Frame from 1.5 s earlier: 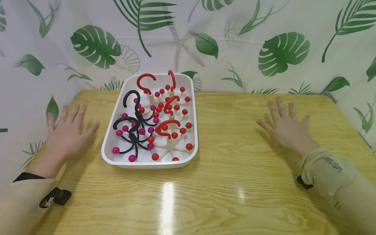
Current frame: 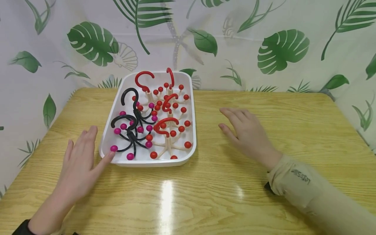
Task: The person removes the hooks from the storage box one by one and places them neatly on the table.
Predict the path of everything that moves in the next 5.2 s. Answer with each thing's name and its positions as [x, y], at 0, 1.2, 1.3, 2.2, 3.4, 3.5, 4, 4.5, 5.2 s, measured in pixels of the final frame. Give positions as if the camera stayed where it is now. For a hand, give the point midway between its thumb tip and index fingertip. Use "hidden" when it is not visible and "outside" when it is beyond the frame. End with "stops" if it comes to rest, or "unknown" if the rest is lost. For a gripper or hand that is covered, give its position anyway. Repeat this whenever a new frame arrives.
beige hanger with red hook and red balls: [168, 140] [168, 139] [168, 139] [168, 136] [183, 120] [187, 119] [201, 111] [212, 100] [217, 95]
left hand: [118, 137] [122, 144] stops
right hand: [223, 117] [176, 122] [176, 122] [176, 118] [193, 99] [197, 98] [211, 90] [221, 81] [224, 77]

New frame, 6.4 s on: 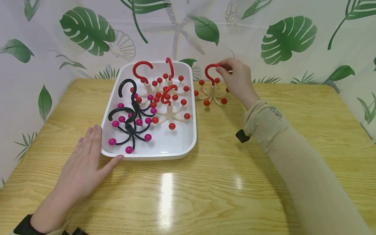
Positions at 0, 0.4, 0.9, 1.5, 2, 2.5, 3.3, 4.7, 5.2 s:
beige hanger with red hook and red balls: [170, 105] [170, 105] [170, 105] [170, 105] [170, 105] [170, 107] [171, 106] [196, 93] [211, 96]
right hand: [220, 71] [220, 70] [214, 66] [186, 84] [180, 90] [179, 94] [179, 91] [208, 71] [225, 76]

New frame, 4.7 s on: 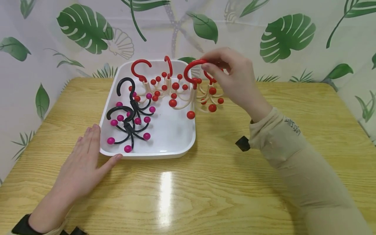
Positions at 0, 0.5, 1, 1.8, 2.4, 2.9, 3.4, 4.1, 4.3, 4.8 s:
beige hanger with red hook and red balls: [194, 90] [210, 93] [218, 102] [216, 110] stops
right hand: [207, 68] [224, 73] [231, 81] [226, 93] [226, 95] [226, 95] [225, 93] [193, 88] [176, 93] [147, 105]

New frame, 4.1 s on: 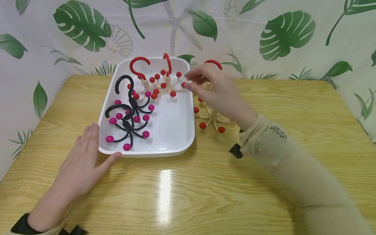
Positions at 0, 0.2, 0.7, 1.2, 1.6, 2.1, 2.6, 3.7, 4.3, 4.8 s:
black hanger with pink balls: [127, 125] [127, 125] [127, 125] [127, 125] [127, 125] [126, 119] [138, 107] [211, 121] [218, 135] [215, 139]
right hand: [192, 86] [175, 91] [146, 103] [136, 107] [136, 111] [135, 104] [149, 86] [225, 99] [230, 116] [227, 122]

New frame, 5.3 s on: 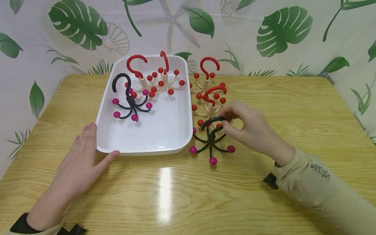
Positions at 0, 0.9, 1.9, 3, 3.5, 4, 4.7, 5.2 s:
right hand: [225, 120] [229, 120] [234, 96] [189, 59] [179, 69] [173, 71] [174, 69] [173, 59]

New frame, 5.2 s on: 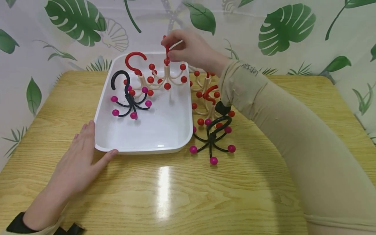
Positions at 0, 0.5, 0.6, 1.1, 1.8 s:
beige hanger with red hook and red balls: [167, 66] [170, 58] [171, 55] [179, 43] [204, 36]
right hand: [173, 56] [175, 43] [176, 40] [189, 21] [221, 5]

